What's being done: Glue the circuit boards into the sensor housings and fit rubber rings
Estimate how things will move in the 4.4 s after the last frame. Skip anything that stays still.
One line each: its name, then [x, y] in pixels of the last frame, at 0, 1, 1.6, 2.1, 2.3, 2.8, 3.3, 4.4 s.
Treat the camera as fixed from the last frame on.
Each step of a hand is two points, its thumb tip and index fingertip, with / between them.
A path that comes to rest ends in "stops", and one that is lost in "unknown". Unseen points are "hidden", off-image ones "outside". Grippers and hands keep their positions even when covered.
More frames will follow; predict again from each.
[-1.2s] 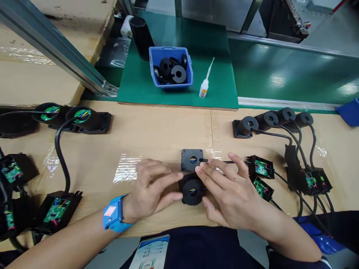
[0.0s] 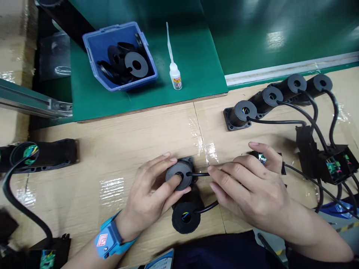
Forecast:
black sensor housing with cable and box: [187, 213] [188, 207] [184, 203] [183, 207] [186, 207] [202, 260] [203, 258] [202, 255]
left hand: [183, 185]/[178, 180] [187, 224]/[188, 234] [183, 218]/[194, 219] unknown
right hand: [214, 176]/[211, 172] [213, 197]/[213, 194] [211, 242]/[211, 225] [205, 219]/[207, 200] [206, 247]/[202, 198] outside/[221, 261] outside/[223, 262] outside/[220, 259]

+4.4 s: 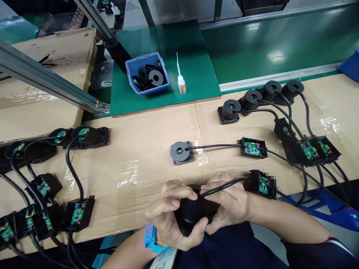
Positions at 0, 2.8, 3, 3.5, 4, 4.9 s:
left hand: [200, 211]/[179, 210] [190, 219]/[163, 206] [193, 217]/[168, 206] [190, 217]/[169, 202] [191, 218]/[170, 200] [196, 226]/[170, 200]
right hand: [200, 227]/[203, 198] [195, 233]/[198, 197] [192, 238]/[198, 193] [191, 236]/[197, 195] [193, 240]/[198, 192] [198, 230]/[197, 195]

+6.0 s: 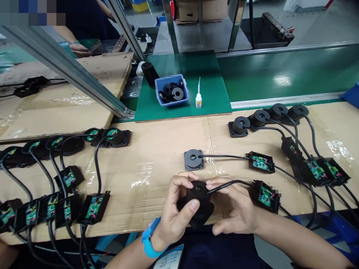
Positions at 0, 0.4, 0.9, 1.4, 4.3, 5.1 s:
black sensor housing with cable and box: [196, 203] [195, 208] [185, 194] [194, 165] hidden hidden
black sensor housing with cable and box: [194, 159] [194, 159] [194, 159] [204, 148] hidden hidden
left hand: [196, 202]/[193, 189] [193, 211]/[191, 196] [189, 200]/[182, 180] [194, 175]/[197, 146] [90, 240]/[77, 220] [61, 258]/[79, 247]
right hand: [214, 232]/[209, 190] [227, 202]/[215, 199] [212, 231]/[206, 223] [257, 213]/[263, 171] outside/[161, 259] [60, 255]/[67, 263]

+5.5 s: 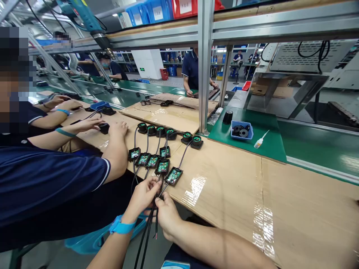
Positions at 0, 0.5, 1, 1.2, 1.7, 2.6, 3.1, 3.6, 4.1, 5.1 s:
open sensor housing with green board and cable: [187, 138] [187, 138] [189, 140] [195, 149] [238, 173] [253, 182] [253, 182] [253, 182] [252, 183] [253, 188]
open sensor housing with green board and cable: [197, 142] [197, 142] [199, 145] [208, 147] [244, 164] [258, 170] stops
white glue bottle: [259, 143] [259, 143] [259, 143] [259, 143] [259, 143] [259, 143] [259, 142] [296, 157] [311, 172] [309, 182]
black slotted rubber ring: hidden hidden hidden hidden hidden hidden hidden [234, 170] [233, 162] [233, 162]
left hand: [162, 181]/[159, 183] [160, 155]/[160, 152] [191, 136]/[191, 134] [197, 155]/[201, 143] [241, 184]/[243, 165] [244, 130]/[240, 126] [244, 129]/[240, 126] [235, 165]/[235, 166] [256, 190]/[254, 177] [252, 190]/[258, 180]
right hand: [152, 193]/[153, 192] [183, 188]/[184, 198] [237, 182]/[230, 193] [263, 191]/[255, 201] outside [314, 202]/[311, 192] [255, 142]/[256, 141] [290, 158]/[285, 159] [321, 169]/[309, 174] [304, 191]/[300, 187]

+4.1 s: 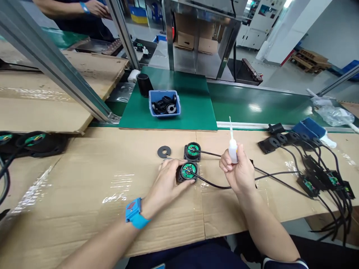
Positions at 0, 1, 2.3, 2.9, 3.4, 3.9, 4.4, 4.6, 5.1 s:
open sensor housing with green board and cable: [187, 173] [184, 187] [185, 189] [185, 189] [184, 188] [189, 188] [191, 190] stops
white glue bottle: [233, 150] [231, 172] [226, 169] [226, 169] [224, 169] [226, 158] [221, 162] [221, 162] [228, 156]
left hand: [192, 179]/[188, 165] [184, 189]/[186, 178] [185, 190]/[188, 178] [185, 190]/[188, 178] [184, 189]/[186, 179] [193, 194]/[194, 175] [194, 200]/[195, 177] [194, 200]/[196, 177] [193, 205]/[196, 181]
right hand: [241, 142]/[232, 148] [227, 181]/[224, 173] [217, 178]/[218, 171] [216, 178]/[218, 173] [212, 176]/[216, 175] [223, 154]/[222, 164] [212, 158]/[215, 168] [212, 158]/[215, 168] [225, 148]/[224, 161]

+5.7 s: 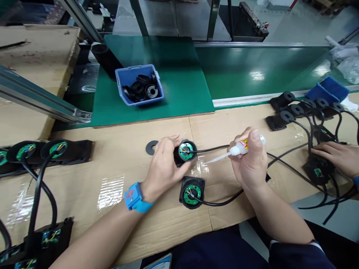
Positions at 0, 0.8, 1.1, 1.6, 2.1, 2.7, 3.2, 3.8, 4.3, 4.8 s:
open sensor housing with green board and cable: [185, 152] [186, 173] [186, 173] [183, 170] [187, 163] [191, 165] [191, 165] [190, 161] stops
white glue bottle: [246, 146] [241, 160] [240, 161] [237, 159] [230, 145] [225, 148] [229, 145] [215, 109] [179, 96] [179, 99]
black slotted rubber ring: [163, 161] [163, 161] [163, 161] [163, 161] [163, 161] [163, 161] [163, 161] [158, 161] [157, 161] [168, 176]
left hand: [191, 156]/[184, 143] [187, 175]/[189, 163] [186, 174]/[188, 164] [182, 174]/[187, 170] [192, 171]/[187, 152] [199, 178]/[191, 155] [198, 178]/[191, 156] [150, 163]/[155, 156] [155, 167]/[155, 166] unknown
right hand: [254, 128]/[244, 146] [236, 159]/[230, 157] [232, 163]/[230, 157] [227, 157]/[227, 159] [229, 133]/[228, 147] [214, 143]/[220, 151] [224, 135]/[225, 148] [207, 110]/[210, 104] [178, 101]/[185, 88] [214, 215]/[213, 198]

